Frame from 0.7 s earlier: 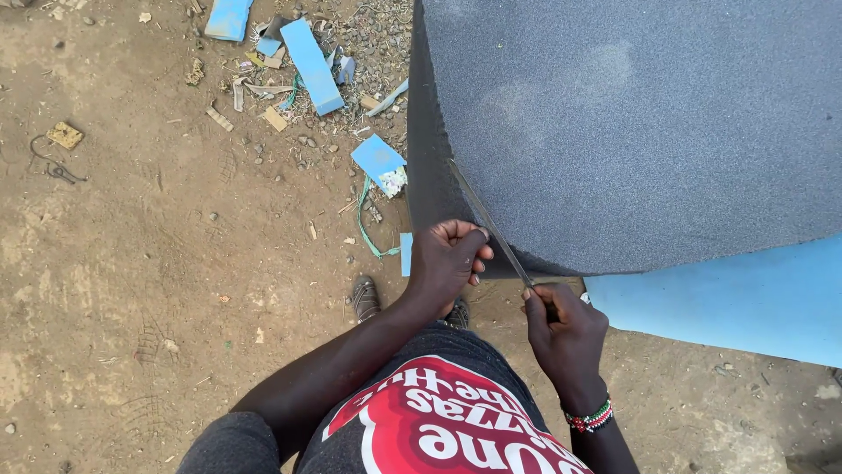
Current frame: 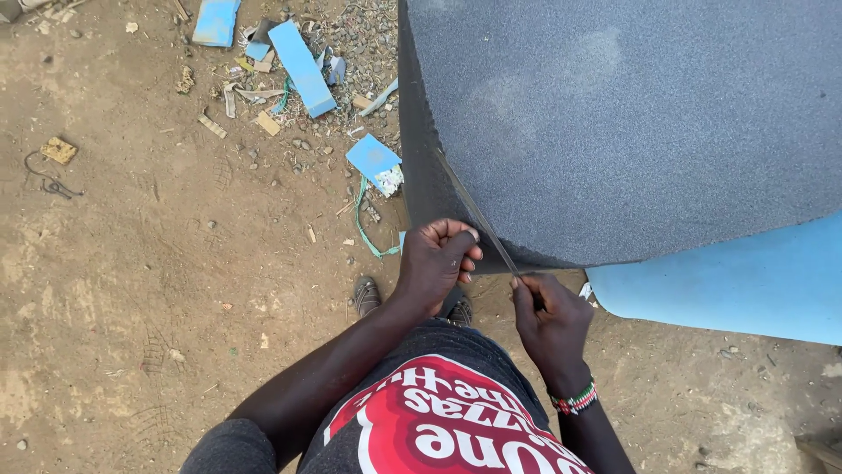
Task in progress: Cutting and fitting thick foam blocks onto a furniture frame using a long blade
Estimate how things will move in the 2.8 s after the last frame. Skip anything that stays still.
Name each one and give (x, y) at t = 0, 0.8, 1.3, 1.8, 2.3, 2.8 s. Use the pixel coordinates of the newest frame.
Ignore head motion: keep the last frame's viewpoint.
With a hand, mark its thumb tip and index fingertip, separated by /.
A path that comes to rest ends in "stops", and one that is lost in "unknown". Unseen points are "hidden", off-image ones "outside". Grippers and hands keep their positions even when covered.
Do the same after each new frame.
long thin cutting blade: (476, 213) (464, 210) (472, 221) (497, 260) (489, 253) (476, 231)
right hand: (522, 277)/(516, 284) (514, 281)/(515, 300) (520, 294)/(520, 311) (520, 310)/(513, 312) (518, 315)/(513, 317) (514, 303)/(512, 326)

